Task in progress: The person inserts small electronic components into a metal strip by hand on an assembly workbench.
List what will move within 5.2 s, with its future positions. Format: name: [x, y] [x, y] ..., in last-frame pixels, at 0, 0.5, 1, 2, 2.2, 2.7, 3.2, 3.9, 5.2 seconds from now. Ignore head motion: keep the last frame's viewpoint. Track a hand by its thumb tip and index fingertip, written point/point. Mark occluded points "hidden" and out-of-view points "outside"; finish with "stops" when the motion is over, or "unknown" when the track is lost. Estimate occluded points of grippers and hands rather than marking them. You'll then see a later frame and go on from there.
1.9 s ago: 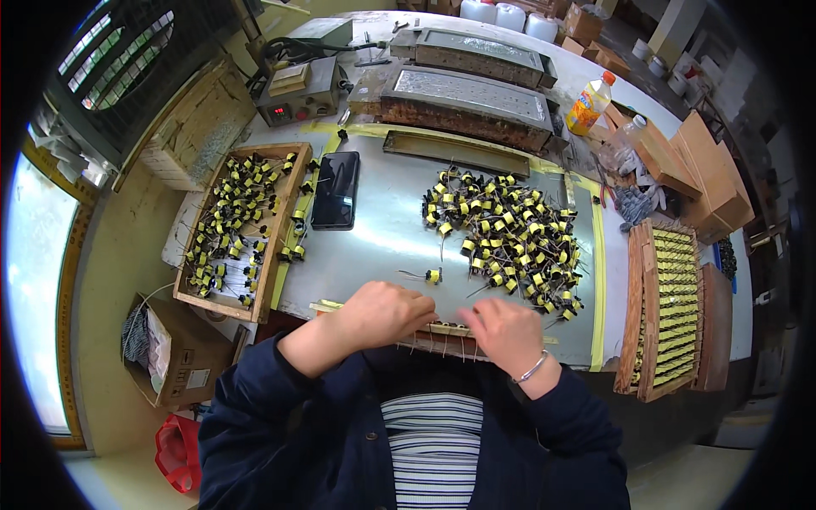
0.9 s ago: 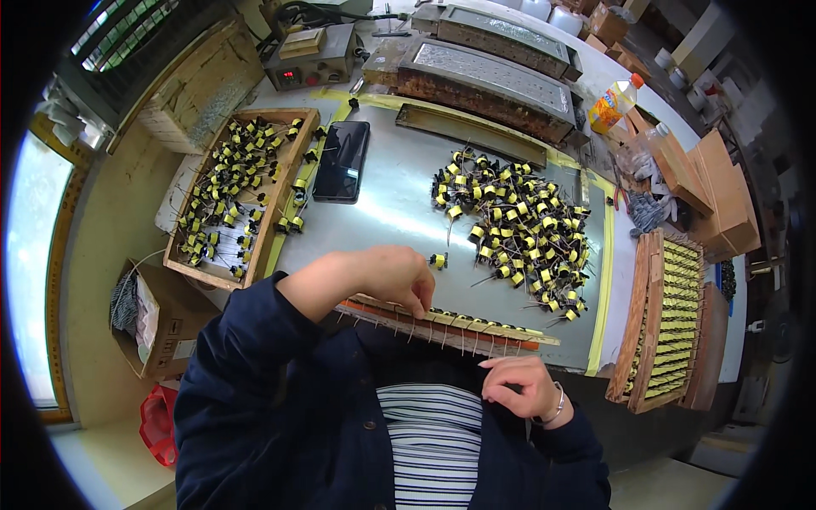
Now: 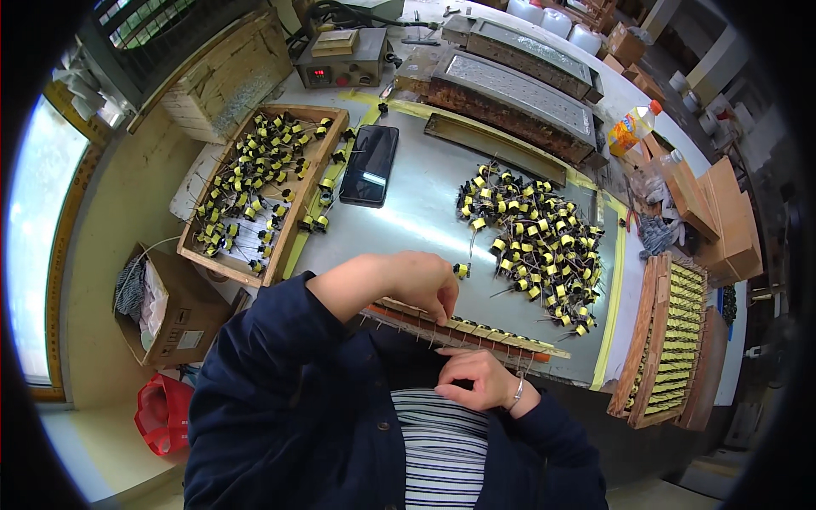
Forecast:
flat metal scraper: [599, 207] [599, 207] [599, 207] [599, 207] [599, 207] [604, 194] [543, 99] [450, 84] [474, 92]
left hand: [438, 325]/[442, 316] [431, 323]/[435, 314] [427, 323]/[430, 314] [441, 261]/[441, 253] [380, 231]/[382, 235] [335, 191]/[358, 218] [320, 183]/[339, 205] [296, 180]/[314, 204] [295, 188]/[313, 210]
right hand: [440, 390]/[447, 390] [391, 381]/[402, 382] [364, 377]/[375, 377] [446, 407]/[458, 402] [629, 274]/[624, 279] [615, 164]/[624, 169] [529, 58]/[528, 58] [406, 46]/[410, 50] [434, 55]/[436, 58]

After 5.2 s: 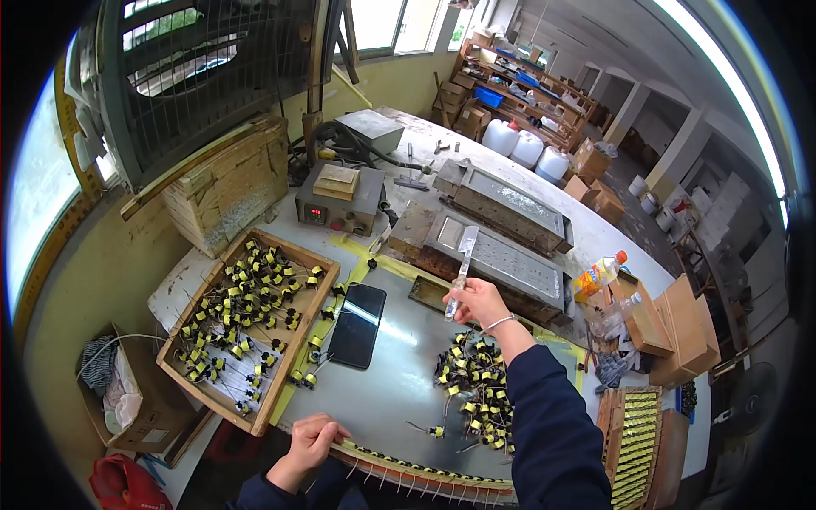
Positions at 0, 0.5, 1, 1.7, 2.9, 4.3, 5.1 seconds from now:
long strip holding a row of yellow and black components: [431, 473] [431, 473] [431, 473] [431, 473] [431, 473] [446, 484] [526, 377]
flat metal scraper: [462, 272] [505, 293] [540, 309] [559, 314] [578, 321] [562, 359] [562, 359]
left hand: [333, 421]/[346, 435] [340, 430]/[353, 444] [354, 434]/[361, 447] [361, 433]/[370, 446] [364, 436]/[373, 450] outside [496, 417]/[487, 408]
right hand: [452, 290]/[452, 289] [503, 314]/[502, 312] [544, 331]/[542, 329] [569, 341]/[567, 337] [589, 341]/[587, 332] outside [660, 357]/[649, 362]

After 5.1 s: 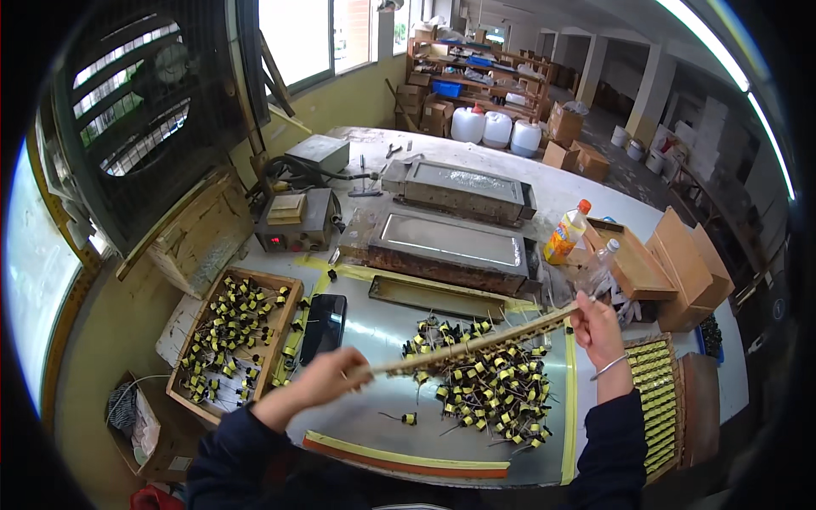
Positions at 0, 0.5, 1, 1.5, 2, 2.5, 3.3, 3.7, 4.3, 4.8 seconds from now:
long strip holding a row of yellow and black components: [472, 347] [428, 269] [430, 269] [437, 226] stops
left hand: [370, 379]/[363, 371] [364, 259]/[362, 257] [368, 258]/[366, 256] [372, 212]/[370, 208] stops
right hand: [577, 295]/[568, 304] [495, 281]/[495, 277] [496, 283]/[498, 280] [504, 237]/[508, 232] stops

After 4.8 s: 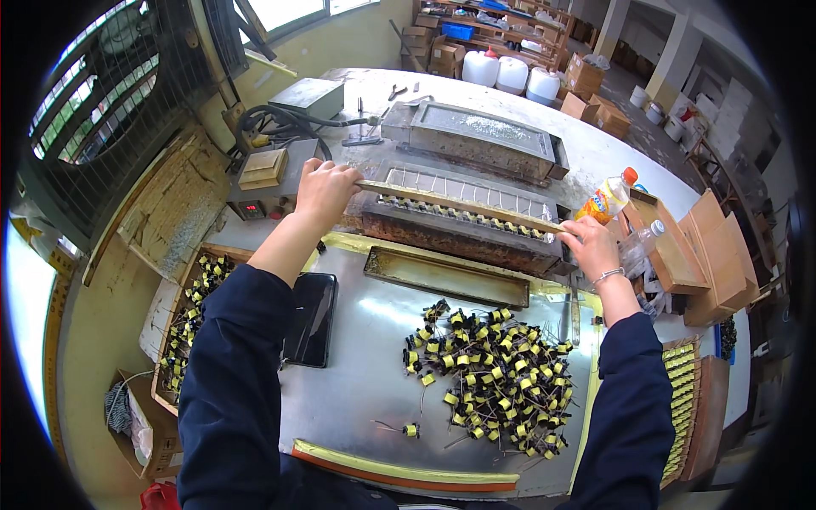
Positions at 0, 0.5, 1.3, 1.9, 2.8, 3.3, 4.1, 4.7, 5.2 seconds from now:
long strip holding a row of yellow and black components: [460, 207] [460, 202] [451, 269] [464, 240] [463, 210] [463, 209] [463, 204] [468, 189] [468, 190]
left hand: [355, 188]/[356, 180] [354, 185]/[353, 167] [348, 258]/[345, 261] [341, 215]/[343, 215] [359, 189]/[360, 185] unknown
right hand: [560, 235]/[563, 228] [567, 228]/[565, 219] [541, 304]/[546, 302] [576, 273]/[580, 267] [563, 238]/[566, 234] [563, 238]/[566, 234] [565, 233]/[569, 225] [562, 216]/[564, 202] [557, 216]/[559, 204]

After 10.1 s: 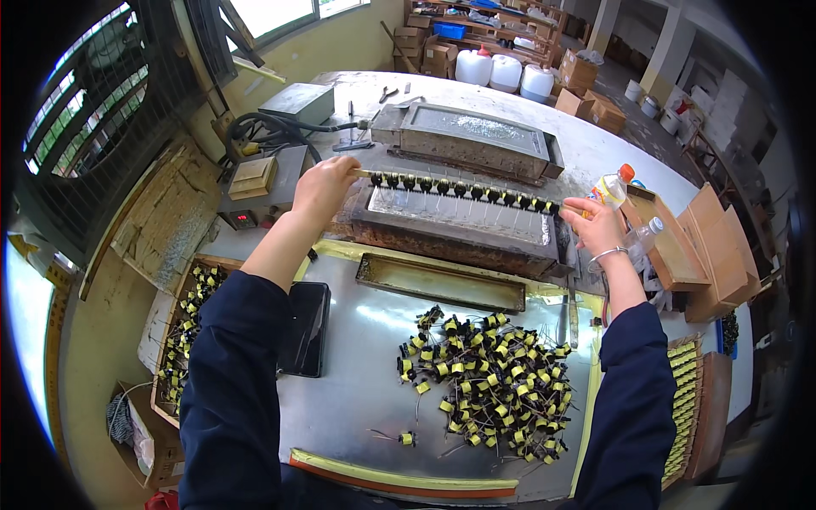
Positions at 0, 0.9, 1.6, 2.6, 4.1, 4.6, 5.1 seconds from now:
right hand: [560, 215]/[564, 205] [541, 217]/[550, 219] [543, 214]/[551, 214] [539, 216]/[548, 216] [539, 214]/[549, 211] [540, 214]/[550, 211] [558, 215]/[566, 211]

